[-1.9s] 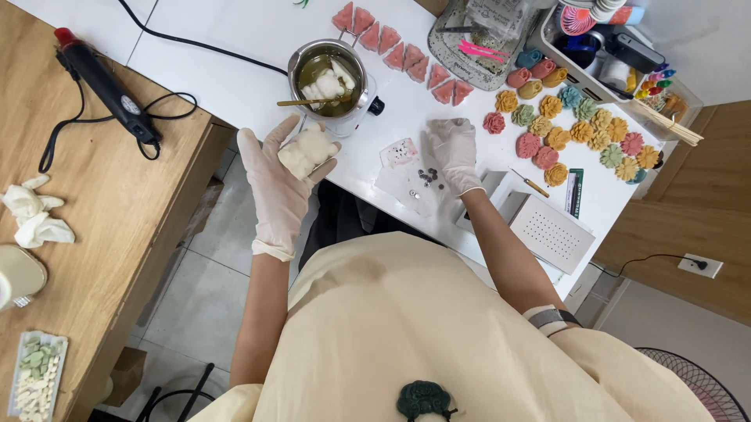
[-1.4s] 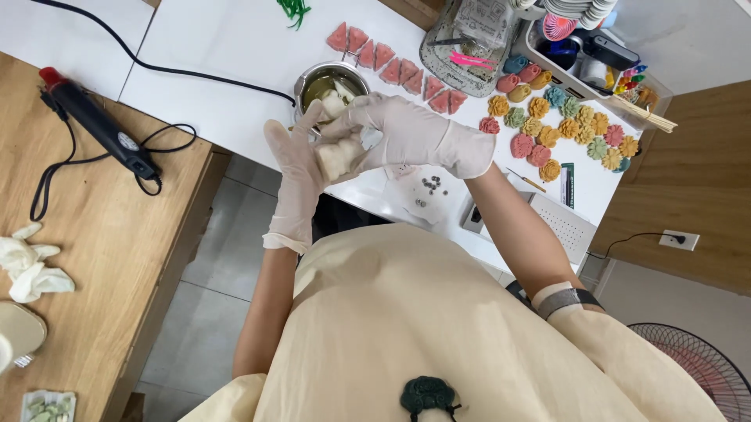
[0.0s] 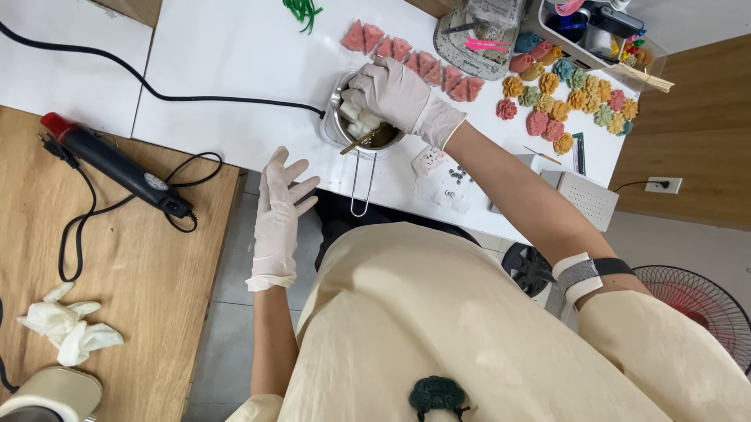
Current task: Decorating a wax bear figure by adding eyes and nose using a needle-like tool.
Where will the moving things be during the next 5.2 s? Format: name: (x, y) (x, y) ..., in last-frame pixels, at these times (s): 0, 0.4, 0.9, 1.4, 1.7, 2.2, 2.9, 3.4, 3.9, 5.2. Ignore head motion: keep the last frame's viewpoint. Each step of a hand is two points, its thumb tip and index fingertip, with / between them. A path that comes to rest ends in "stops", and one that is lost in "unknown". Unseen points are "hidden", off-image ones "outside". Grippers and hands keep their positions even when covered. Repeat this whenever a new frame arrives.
white wax bear figure: (353, 105) (349, 103) (379, 104) stops
pink-stained white tissue: (429, 159) (429, 159) (429, 159) (429, 159) (438, 160) (440, 160) (423, 170) (426, 168) (448, 155) (460, 152)
left hand: (269, 165)/(282, 148) (282, 164)/(293, 150) (356, 159)/(350, 143) (445, 181)/(442, 171) (440, 170)/(433, 152) (451, 173)/(443, 168) (437, 182)/(427, 171) (438, 180)/(431, 171) (459, 168)/(451, 157) (468, 145)/(467, 141)
right hand: (370, 98)/(354, 90) (373, 107)/(358, 101) (524, 87)/(519, 76) (471, 161)/(472, 155) (461, 160)/(462, 152) (462, 159)/(463, 154) (465, 166)/(464, 162) (470, 153)/(467, 148) (481, 157)/(475, 151) (481, 146)/(477, 147)

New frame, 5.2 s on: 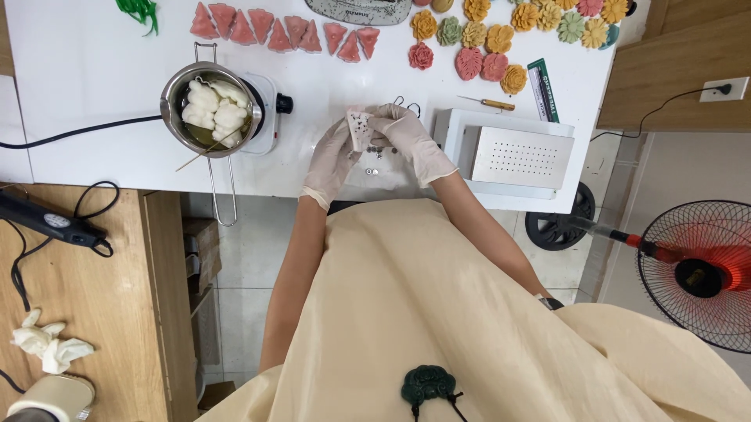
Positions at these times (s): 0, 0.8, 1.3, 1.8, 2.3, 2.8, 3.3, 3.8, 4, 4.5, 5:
pink-stained white tissue: (360, 127) (359, 130) (357, 135) (348, 139) (345, 140) (344, 136) (348, 148) (348, 147) (348, 147) (343, 150) (343, 143)
left hand: (344, 125)/(350, 117) (338, 129)/(342, 121) (335, 136)/(337, 134) (324, 138)/(326, 134) (316, 144)/(334, 139) (322, 160)/(331, 152) (341, 168)/(346, 155) (346, 163)/(341, 139) (347, 160)/(343, 136) (339, 161)/(335, 129) (337, 152)/(333, 122)
right hand: (370, 119)/(371, 120) (364, 140)/(367, 115) (363, 145)/(357, 122) (356, 147)/(353, 127) (353, 145)/(353, 132) (355, 143)/(353, 126) (356, 149)/(354, 132) (354, 143)/(362, 119) (355, 142)/(364, 124) (353, 139)/(355, 131) (362, 133)/(361, 121)

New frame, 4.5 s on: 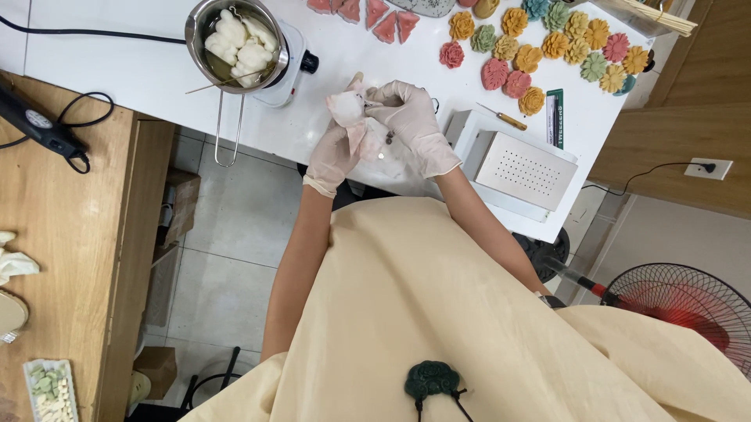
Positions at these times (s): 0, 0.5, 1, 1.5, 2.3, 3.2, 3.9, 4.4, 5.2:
pink-stained white tissue: (357, 118) (359, 112) (361, 114) (357, 104) (361, 98) (370, 94) (368, 101) (366, 100) (363, 115)
left hand: (350, 128)/(353, 96) (351, 117)/(354, 88) (342, 119)/(345, 98) (345, 110)/(348, 93) (347, 97)/(353, 89) (351, 96)/(352, 80) (334, 100)/(331, 84) (337, 105)/(327, 81) (335, 135)/(334, 111)
right hand: (370, 109)/(374, 101) (380, 105)/(381, 93) (379, 105)/(379, 92) (369, 105)/(368, 95) (369, 89)/(370, 84) (379, 83)/(380, 75) (386, 84)/(385, 68) (386, 88)/(384, 79) (399, 110)/(388, 90)

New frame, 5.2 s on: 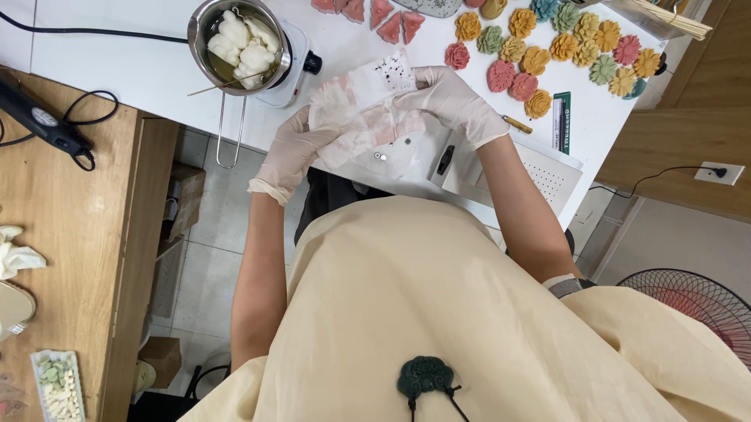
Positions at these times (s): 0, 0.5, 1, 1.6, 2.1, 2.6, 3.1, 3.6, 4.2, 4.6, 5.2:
pink-stained white tissue: (364, 110) (364, 111) (367, 120) (370, 125) (375, 124) (378, 124) (378, 114) (380, 130) (385, 139) (383, 138) (375, 134)
left hand: (335, 130)/(334, 105) (335, 137)/(334, 135) (333, 142)/(338, 137) (327, 137)/(338, 129) (293, 117)/(334, 138) (318, 137)/(342, 137) (344, 146)/(349, 142) (337, 132)/(369, 119) (379, 116)/(405, 109) (369, 110)/(395, 100) (360, 98)/(389, 91)
right hand: (399, 105)/(389, 84) (406, 106)/(398, 91) (415, 105)/(417, 96) (422, 102)/(420, 97) (438, 100)/(425, 102) (418, 116)/(413, 103) (411, 87)/(409, 82) (414, 87)/(411, 84) (408, 93)/(393, 68) (402, 91)/(395, 69) (407, 86)/(405, 65)

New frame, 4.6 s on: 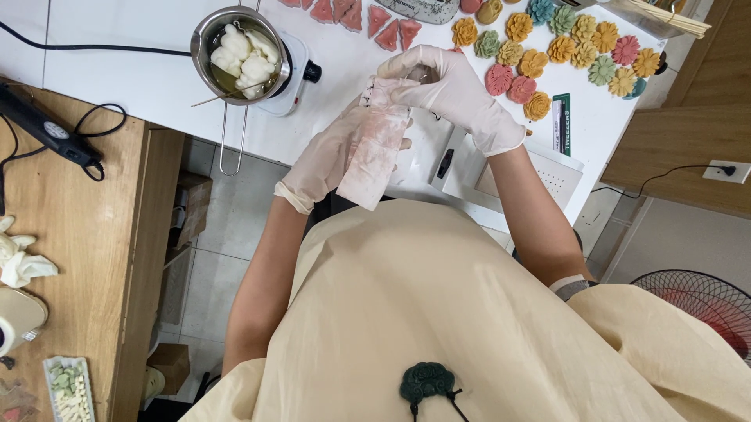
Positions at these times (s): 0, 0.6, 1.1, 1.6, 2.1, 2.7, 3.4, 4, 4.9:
pink-stained white tissue: (375, 143) (368, 139) (373, 141) (374, 146) (368, 149) (357, 141) (316, 132) (291, 154) (314, 162)
left hand: (361, 115)/(387, 106) (352, 104)/(381, 96) (358, 108)/(380, 100) (372, 118)/(390, 107) (352, 108)/(388, 115) (366, 160)/(374, 130) (313, 157)/(329, 145) (297, 161)/(305, 139) (324, 171)/(318, 138)
right hand: (393, 96)/(386, 75) (399, 91)/(396, 71) (398, 114)/(394, 90) (386, 94)/(387, 84) (385, 94)/(384, 85) (366, 86)/(361, 69) (322, 72)/(315, 55) (370, 89)/(367, 82) (323, 153)/(317, 146)

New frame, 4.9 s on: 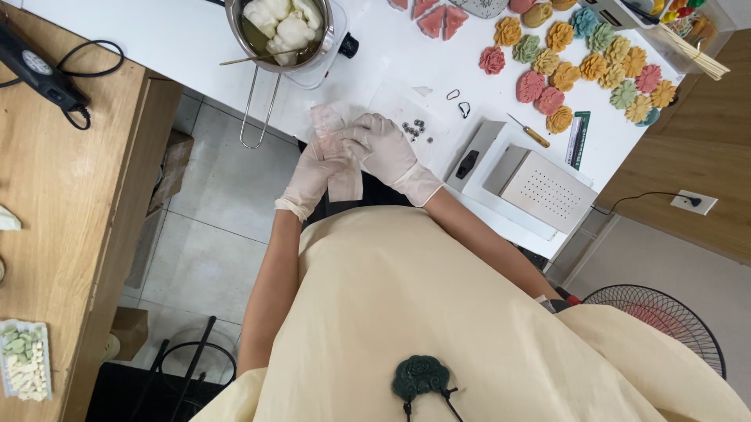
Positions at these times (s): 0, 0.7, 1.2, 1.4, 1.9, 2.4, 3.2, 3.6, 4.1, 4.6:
pink-stained white tissue: (337, 152) (302, 170) (321, 165) (321, 163) (318, 159) (311, 157) (271, 173) (281, 168) (293, 152) (296, 152)
left hand: (344, 164)/(341, 127) (313, 182)/(308, 148) (330, 178)/(329, 143) (328, 179)/(327, 137) (327, 169)/(326, 136) (318, 167)/(316, 140) (244, 161)/(269, 143) (259, 161)/(266, 146) (270, 148)/(276, 136) (276, 151)/(282, 140)
right hand: (350, 145)/(344, 138) (405, 126)/(405, 117) (401, 121)/(405, 116) (405, 112)/(413, 112) (363, 107)/(365, 102) (323, 144)/(323, 137) (432, 88)/(431, 78) (370, 107)/(377, 100) (315, 112)/(316, 109) (345, 108)/(349, 105)

